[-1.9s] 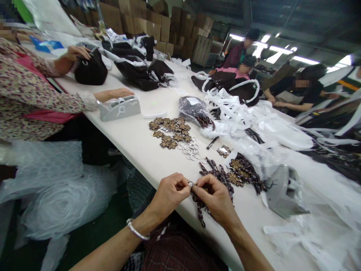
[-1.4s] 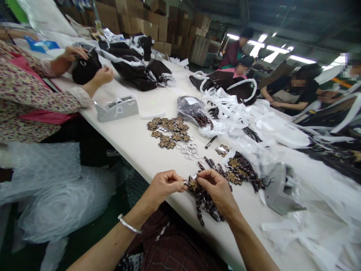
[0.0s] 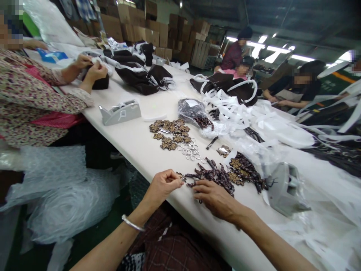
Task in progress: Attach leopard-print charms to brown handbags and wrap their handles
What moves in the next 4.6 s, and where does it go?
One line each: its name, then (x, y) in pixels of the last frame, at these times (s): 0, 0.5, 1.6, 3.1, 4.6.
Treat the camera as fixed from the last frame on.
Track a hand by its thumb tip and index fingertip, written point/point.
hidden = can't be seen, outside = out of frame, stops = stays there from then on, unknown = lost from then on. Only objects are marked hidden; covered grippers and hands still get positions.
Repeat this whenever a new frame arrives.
leopard-print flower charm: (181, 177) (183, 177) (188, 186) hidden hidden
dark patterned charm strap: (198, 197) (192, 182) (195, 191) hidden hidden
left hand: (184, 183)/(179, 184) (185, 182)/(182, 184) (182, 184)/(182, 186) (207, 183)/(211, 168) (173, 150)/(171, 149)
right hand: (202, 199)/(192, 200) (198, 180)/(195, 179) (188, 184)/(182, 182) (221, 173)/(219, 173) (214, 161)/(214, 159)

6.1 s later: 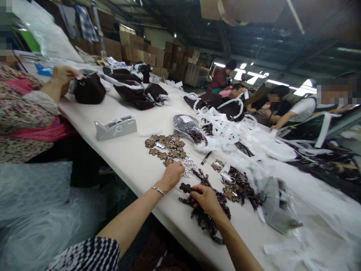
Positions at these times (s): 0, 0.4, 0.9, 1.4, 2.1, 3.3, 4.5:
leopard-print flower charm: (185, 187) (185, 190) (192, 181) (197, 176) (187, 198) (183, 188) (183, 200)
silver key ring: hidden hidden hidden (178, 180) (178, 191) (168, 190) (175, 194)
left hand: (183, 173)/(185, 172) (185, 175)/(185, 174) (181, 180)/(181, 180) (177, 176)/(175, 182) (180, 186)/(175, 191) (170, 190)/(166, 194) (176, 196)/(173, 198)
right hand: (192, 193)/(190, 192) (192, 193)/(189, 190) (199, 182)/(198, 182) (200, 182)/(198, 181) (183, 186)/(182, 192) (184, 185)/(186, 187) (180, 198)/(177, 202)

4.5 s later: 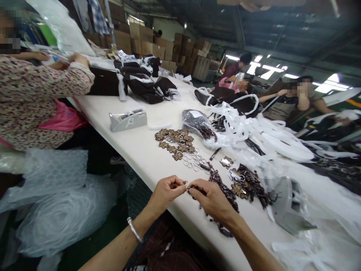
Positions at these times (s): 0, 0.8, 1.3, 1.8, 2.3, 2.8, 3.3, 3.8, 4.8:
leopard-print flower charm: (195, 191) (195, 192) (193, 193) (194, 193) (197, 192) (182, 175) (187, 178) (190, 183) (205, 193)
silver key ring: (187, 185) (188, 188) (189, 188) (189, 189) (192, 191) (181, 182) (182, 182) (190, 186) (200, 191)
dark patterned charm strap: hidden hidden hidden hidden hidden (196, 194) (191, 191) (206, 214) (209, 219)
left hand: (187, 188)/(184, 189) (189, 193)/(189, 194) (189, 192)/(189, 193) (190, 193)/(190, 194) (193, 195)/(191, 197) (182, 181)/(180, 185) (185, 184)/(182, 185) (191, 188)/(190, 190) (201, 190)/(199, 196)
right hand: (191, 190)/(188, 193) (193, 193)/(188, 194) (193, 189)/(186, 190) (192, 191)/(189, 191) (196, 193)/(194, 191) (208, 189)/(205, 191) (193, 191)/(192, 192) (195, 190)/(191, 187) (201, 197)/(195, 193)

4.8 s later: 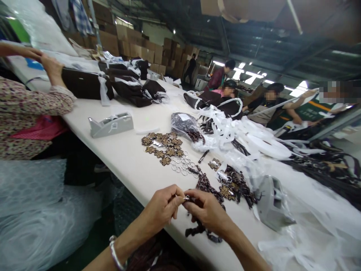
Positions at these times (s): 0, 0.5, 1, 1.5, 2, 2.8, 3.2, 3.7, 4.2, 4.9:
silver key ring: (186, 198) (230, 175) stops
dark patterned charm strap: (195, 227) (234, 181) hidden hidden hidden hidden hidden hidden hidden hidden
leopard-print flower charm: (165, 160) (165, 160) (167, 163) (170, 179) (180, 191) (190, 197) (190, 198) (191, 204) (190, 208) (190, 215)
silver key ring: hidden hidden hidden hidden hidden hidden hidden (181, 182) (184, 192) (182, 197)
left hand: (185, 197)/(183, 204) (165, 170)/(167, 170) (169, 163)/(170, 163) (175, 175)/(172, 172) (184, 185)/(181, 182) (179, 180)/(181, 179) (179, 171)/(181, 172) (181, 180)/(180, 184) (185, 190)/(183, 192) (181, 190)/(182, 196)
right hand: (186, 204)/(180, 200) (237, 176)/(237, 166) (188, 197)/(186, 192) (190, 194)/(187, 193) (192, 192)/(190, 185) (191, 188)/(192, 190) (194, 187)/(193, 189) (191, 193)/(190, 193) (188, 197)/(188, 197) (187, 201)/(187, 204)

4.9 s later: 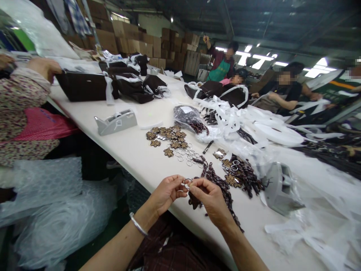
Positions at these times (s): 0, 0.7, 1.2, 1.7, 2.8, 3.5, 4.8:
leopard-print flower charm: (194, 199) (194, 200) (196, 200) (197, 199) (194, 205) (184, 181) hidden
silver key ring: (187, 184) (188, 183) (188, 189) (188, 188) (188, 196) (183, 186) hidden
left hand: (185, 177)/(186, 183) (188, 180)/(184, 186) (189, 185)/(184, 188) (189, 190)/(187, 191) (184, 199)/(187, 204) (181, 191)/(181, 197) unknown
right hand: (191, 187)/(192, 190) (190, 188)/(191, 191) (190, 192)/(191, 195) (191, 190)/(192, 193) (195, 198)/(191, 202) (206, 172)/(205, 172) unknown

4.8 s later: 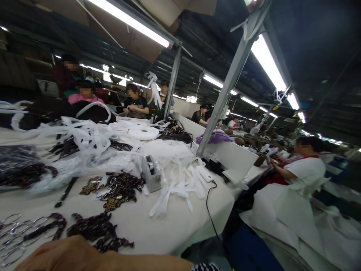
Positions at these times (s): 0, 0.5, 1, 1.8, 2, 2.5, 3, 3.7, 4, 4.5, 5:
leopard-print flower charm: hidden hidden outside (95, 193) hidden hidden hidden hidden hidden hidden hidden
dark patterned charm strap: (55, 224) (55, 224) (55, 224) (55, 224) (55, 224) (55, 224) (45, 228) (7, 250) outside (34, 266) hidden

